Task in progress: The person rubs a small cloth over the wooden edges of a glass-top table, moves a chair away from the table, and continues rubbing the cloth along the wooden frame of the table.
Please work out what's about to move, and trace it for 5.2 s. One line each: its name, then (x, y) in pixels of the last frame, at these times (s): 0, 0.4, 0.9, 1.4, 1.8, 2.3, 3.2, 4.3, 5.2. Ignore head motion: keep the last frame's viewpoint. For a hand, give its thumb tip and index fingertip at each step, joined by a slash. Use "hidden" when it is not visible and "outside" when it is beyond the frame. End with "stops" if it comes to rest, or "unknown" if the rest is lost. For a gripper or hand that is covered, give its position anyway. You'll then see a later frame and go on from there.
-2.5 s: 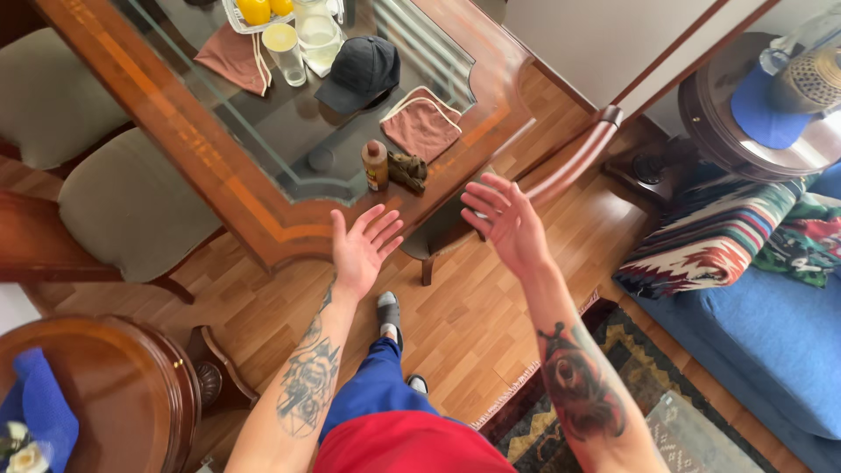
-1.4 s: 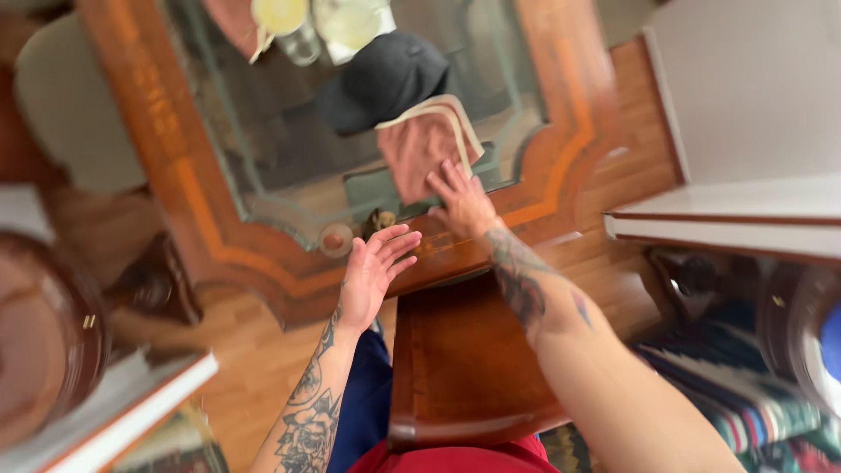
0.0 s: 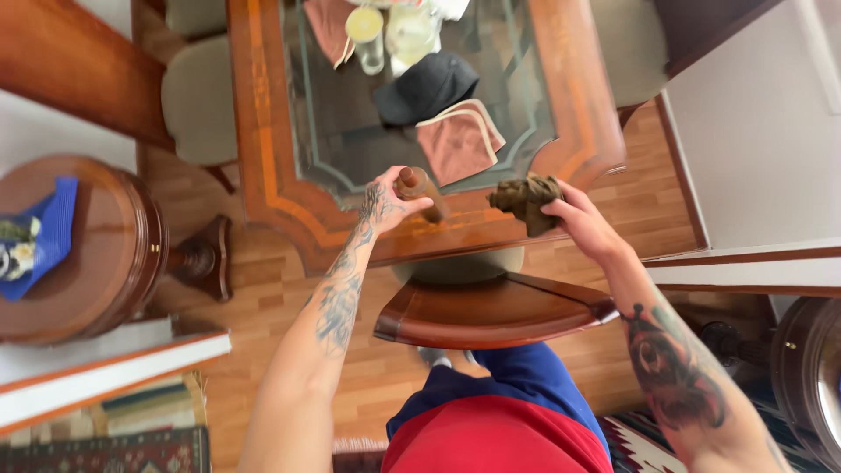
brown polish bottle: (420, 194) (662, 217) (788, 177) (706, 80) (654, 41) outside stops
olive-brown rag: (526, 202) (730, 240) outside outside (777, 52) outside outside (629, 51) (553, 105)
small brown bottle cap: (409, 176) (681, 182) (811, 157) (727, 63) (672, 22) outside stops
left hand: (428, 202)/(408, 172) (659, 220)/(636, 178) (769, 189)/(737, 158) (699, 100)/(671, 78) (649, 66)/(625, 45) (621, 65)/(577, 62) outside (581, 75)/(571, 82) (561, 149)/(559, 138)
right hand: (546, 207)/(529, 185) (755, 249)/(726, 221) outside outside (803, 44)/(786, 33) outside outside outside (623, 81)/(606, 80)

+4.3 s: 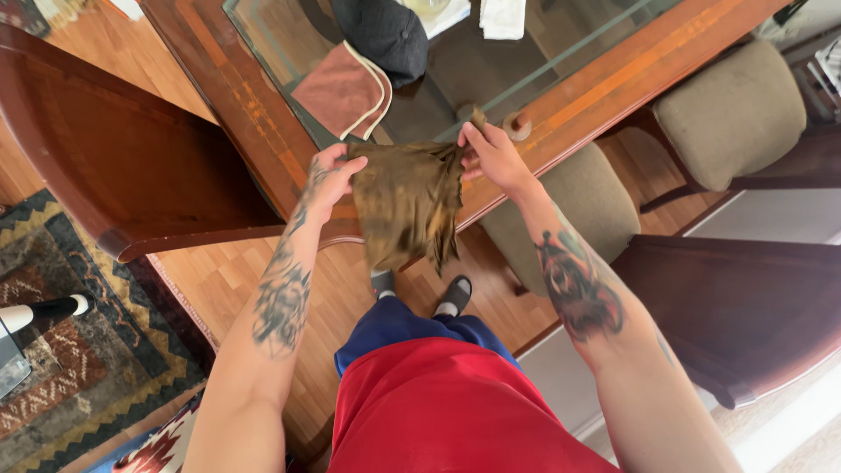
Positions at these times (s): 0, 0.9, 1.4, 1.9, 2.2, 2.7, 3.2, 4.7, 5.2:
olive-brown rag: (409, 201) (417, 189) (428, 228) (407, 195) (385, 174) (397, 149) (415, 197) (413, 201) (444, 187)
left hand: (363, 159)/(363, 155) (360, 196)/(370, 190) (411, 208)/(410, 184) (397, 173)/(405, 171) (351, 128)/(366, 124) (364, 104)/(370, 108) (385, 203)/(375, 194) (389, 202)/(374, 189) (433, 203)/(437, 178)
right hand: (467, 124)/(463, 144) (435, 227)/(439, 213) (434, 257)/(433, 249) (408, 204)/(407, 182) (426, 146)/(387, 149) (422, 108)/(419, 113) (430, 203)/(434, 208) (423, 226)/(416, 203) (472, 200)/(474, 179)

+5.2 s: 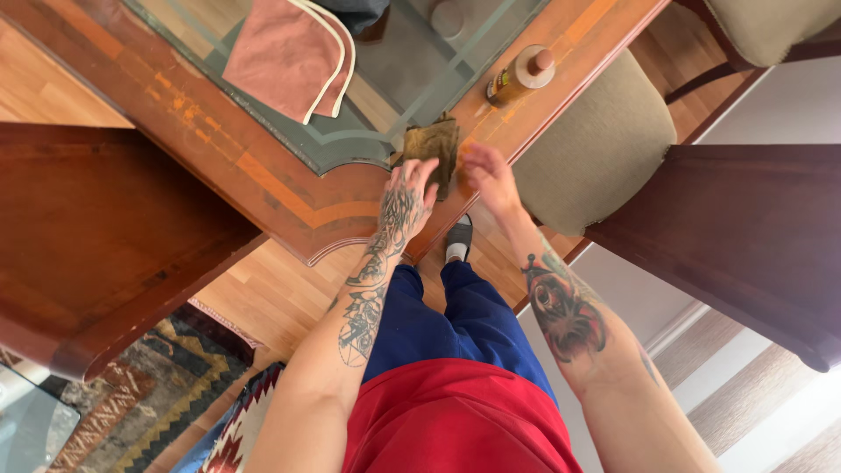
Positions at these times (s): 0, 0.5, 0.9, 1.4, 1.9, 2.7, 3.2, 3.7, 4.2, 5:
brown polish bottle: (520, 75) (543, 73) (534, 36) hidden (776, 26) outside outside outside outside outside
olive-brown rag: (431, 152) (439, 152) (423, 104) stops
small brown bottle cap: (541, 60) (574, 54) outside hidden hidden hidden outside outside outside outside
left hand: (433, 188)/(433, 160) (431, 183)/(433, 163) (507, 27)/outside outside outside (639, 25)/outside (629, 13)/outside outside outside outside
right hand: (474, 172)/(471, 147) (517, 88)/(543, 51) (566, 43)/(513, 22) (565, 62)/(561, 51) (607, 124)/(615, 102) (678, 93)/(652, 82) (559, 75)/(565, 28) outside outside outside

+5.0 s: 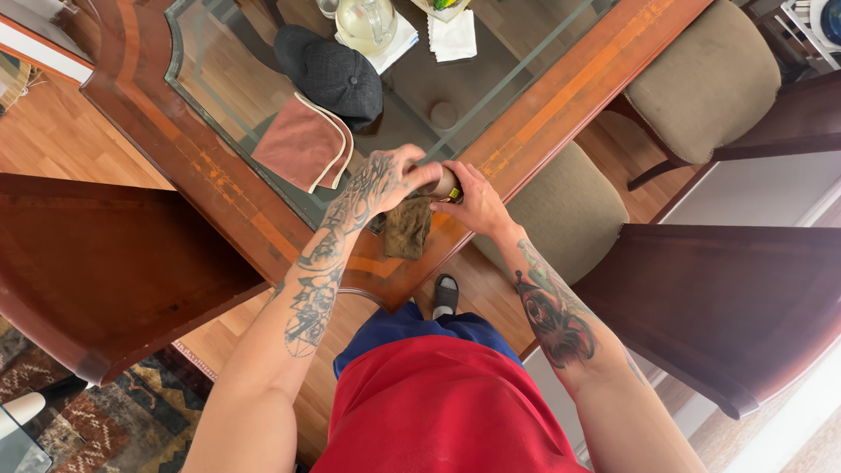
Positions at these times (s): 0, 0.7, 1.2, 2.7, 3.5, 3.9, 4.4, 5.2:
brown polish bottle: (444, 184) (448, 181) (441, 178) (561, 43) stops
small brown bottle cap: (409, 174) (392, 177) (390, 172) hidden hidden hidden hidden hidden
wooden chair with beige seat: (615, 250) (615, 250) (615, 250) (593, 299) (678, 284) (715, 255) (761, 271) (736, 291)
wooden chair with beige seat: (736, 99) (736, 99) (736, 99) (736, 99) (736, 99) (736, 99) (736, 99) outside
left hand: (432, 180)/(431, 158) (401, 193)/(392, 172) (404, 190)/(394, 176) outside/(811, 433) outside outside outside outside
right hand: (431, 208)/(443, 164) (433, 193)/(446, 156) (422, 186)/(435, 149) outside outside outside outside outside

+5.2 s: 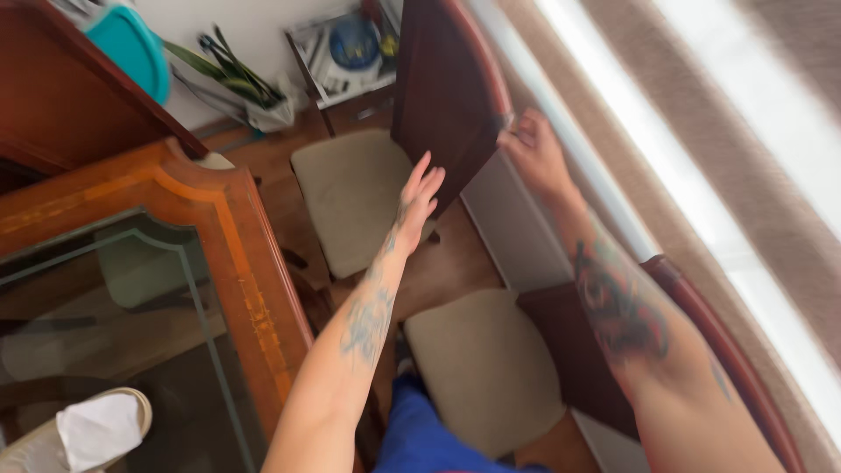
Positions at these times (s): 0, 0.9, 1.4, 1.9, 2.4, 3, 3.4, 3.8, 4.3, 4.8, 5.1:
wooden chair with beige seat: (401, 164) (428, 106) (437, 104) (423, 102) outside stops
left hand: (437, 170)/(425, 153) (510, 79)/(484, 72) (528, 95)/(500, 77) (481, 109)/(480, 103) (242, 281)/(246, 253) outside outside outside outside outside outside
right hand: (500, 125)/(523, 100) (519, 100)/(540, 81) (539, 106)/(563, 88) (527, 120)/(561, 86) (314, 290)/(314, 250) outside outside outside outside outside outside

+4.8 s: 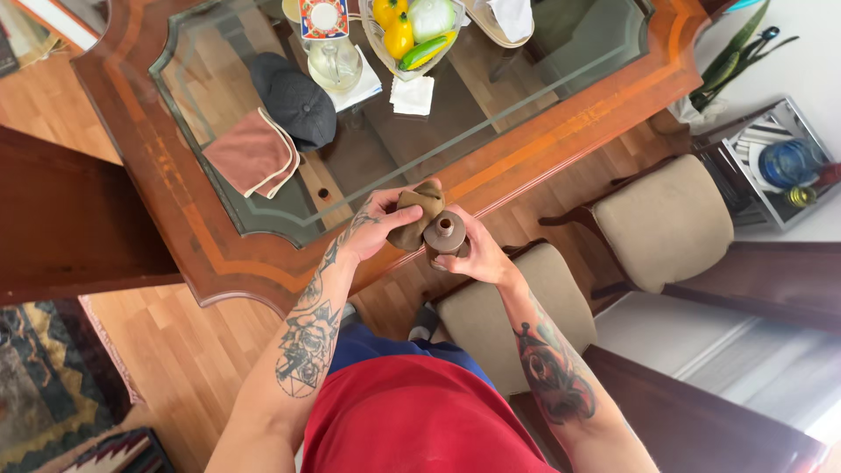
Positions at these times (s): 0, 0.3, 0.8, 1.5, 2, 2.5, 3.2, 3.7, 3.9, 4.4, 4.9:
brown polish bottle: (445, 238) (471, 242) (453, 189) (422, 172) (428, 138) (448, 93) (463, 86) stops
olive-brown rag: (417, 215) (434, 217) (413, 184) (373, 199) (393, 121) (408, 75) stops
left hand: (418, 212)/(430, 194) (436, 208)/(431, 187) (412, 179)/(408, 164) (374, 203)/(370, 197) (395, 124)/(399, 122) (406, 77)/(414, 76) (405, 78)/(415, 80) stops
right hand: (440, 264)/(433, 225) (469, 257)/(456, 220) (437, 204)/(448, 165) (406, 185)/(415, 146) (407, 150)/(426, 111) (427, 107)/(443, 68) (437, 100)/(445, 59) stops

